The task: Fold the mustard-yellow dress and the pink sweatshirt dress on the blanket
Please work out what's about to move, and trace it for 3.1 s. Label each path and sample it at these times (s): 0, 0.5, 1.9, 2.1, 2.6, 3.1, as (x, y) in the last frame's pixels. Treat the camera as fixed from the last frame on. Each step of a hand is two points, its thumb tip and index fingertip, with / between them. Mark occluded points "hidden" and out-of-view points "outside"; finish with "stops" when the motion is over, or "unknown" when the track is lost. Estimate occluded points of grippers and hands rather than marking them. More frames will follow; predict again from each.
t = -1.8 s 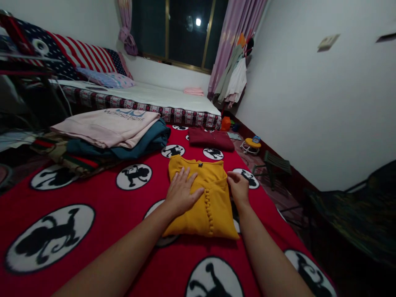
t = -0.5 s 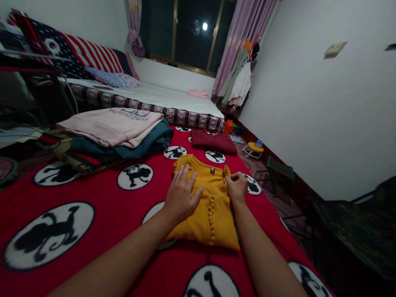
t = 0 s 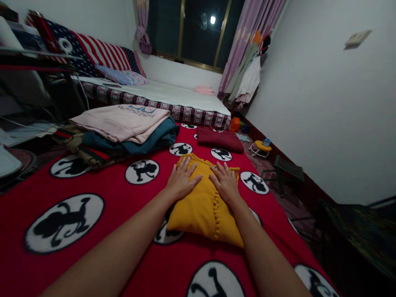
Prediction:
left hand: (201, 176)/(196, 164) (194, 174)/(190, 163) (191, 173)/(190, 165) (191, 173)/(190, 165) (189, 171)/(180, 157) (191, 176)/(181, 160)
right hand: (210, 175)/(210, 167) (223, 172)/(228, 166) (223, 173)/(227, 165) (223, 173)/(226, 165) (233, 168)/(242, 162) (228, 171)/(229, 166)

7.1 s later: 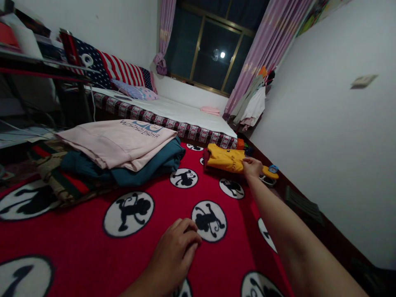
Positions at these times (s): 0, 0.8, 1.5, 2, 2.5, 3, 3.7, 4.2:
mustard-yellow dress: (225, 159) (233, 165) stops
pink sweatshirt dress: (121, 142) (121, 142) (121, 142) (121, 142) (123, 143) (102, 261) (139, 257) (245, 224)
left hand: (194, 244)/(203, 247) (193, 241)/(202, 247) (192, 239)/(199, 238) (143, 160)/(143, 150) (137, 149)/(126, 153) outside (128, 211)/(115, 204) (197, 211)/(196, 180)
right hand: (243, 161)/(243, 161) (214, 176)/(226, 165) (204, 226)/(211, 212) (215, 226)/(209, 223) (216, 225)/(209, 224) (248, 228)/(228, 212) outside/(172, 254) (268, 233)/(262, 219)

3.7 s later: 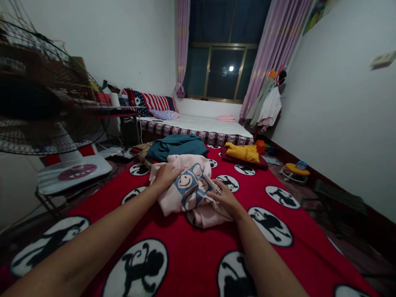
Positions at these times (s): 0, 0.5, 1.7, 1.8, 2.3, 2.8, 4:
pink sweatshirt dress: (191, 187) (242, 169) (233, 181) (236, 182) (228, 186) (242, 185) (213, 196)
left hand: (183, 169)/(175, 168) (214, 157)/(212, 144) (197, 171)/(195, 165) (201, 173)/(198, 166) (208, 177)/(202, 165) (200, 172)/(197, 164) (184, 159)/(189, 161)
right hand: (207, 195)/(206, 184) (261, 179)/(260, 176) (259, 184)/(260, 181) (269, 178)/(272, 175) (233, 178)/(237, 174) (249, 181)/(259, 170) (245, 197)/(240, 201)

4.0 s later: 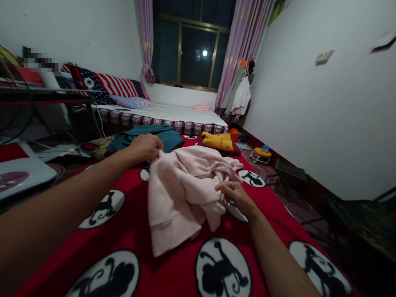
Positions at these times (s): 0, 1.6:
pink sweatshirt dress: (189, 188) (179, 197)
left hand: (154, 152)/(160, 154) (185, 179)/(189, 166)
right hand: (220, 184)/(216, 188) (178, 173)/(175, 165)

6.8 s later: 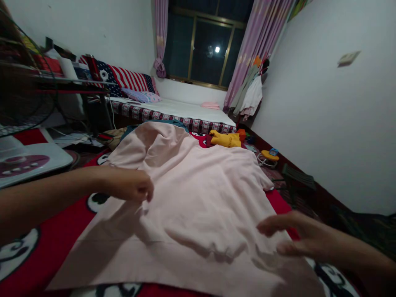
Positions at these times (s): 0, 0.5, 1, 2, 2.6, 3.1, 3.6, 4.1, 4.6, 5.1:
pink sweatshirt dress: (195, 206) (202, 202) (204, 201) (194, 193) (196, 196) (196, 196) (196, 196) (195, 191) (199, 197) (199, 197)
left hand: (143, 198)/(150, 204) (193, 177)/(195, 170) (185, 161)/(186, 154) (165, 121)/(165, 122) (193, 160)/(191, 154) (193, 162)/(192, 152) (193, 162)/(194, 157) (194, 163)/(194, 152) (194, 161)/(191, 154) (192, 160)/(191, 155)
right hand: (274, 242)/(258, 227) (254, 175)/(261, 169) (254, 160)/(253, 159) (213, 169)/(216, 162) (214, 168)/(221, 163) (199, 154)/(201, 150) (205, 147)/(207, 143) (202, 144)/(202, 141) (213, 159)/(217, 154) (195, 173)/(196, 165)

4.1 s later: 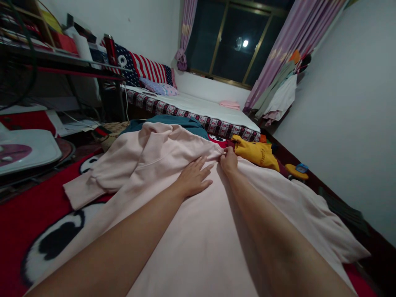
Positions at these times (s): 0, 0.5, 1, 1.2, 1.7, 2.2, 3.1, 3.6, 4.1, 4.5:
pink sweatshirt dress: (207, 219) (211, 227) (211, 227) (211, 227) (206, 232) (213, 238) (216, 249) (227, 260) (242, 248) (238, 240)
left hand: (211, 182)/(213, 165) (212, 180)/(209, 166) (210, 178)/(208, 168) (208, 186)/(204, 173) (133, 156)/(128, 142) (128, 136)/(113, 133) outside/(71, 271) outside (250, 259)/(248, 252) (214, 202)/(214, 187)
right hand: (224, 154)/(224, 150) (238, 178)/(242, 170) (213, 202)/(215, 187) (216, 201)/(216, 189) (219, 200)/(216, 193) (195, 230)/(179, 221) (207, 206)/(209, 182) (257, 165)/(252, 161) (257, 198)/(254, 188) (284, 201)/(276, 189)

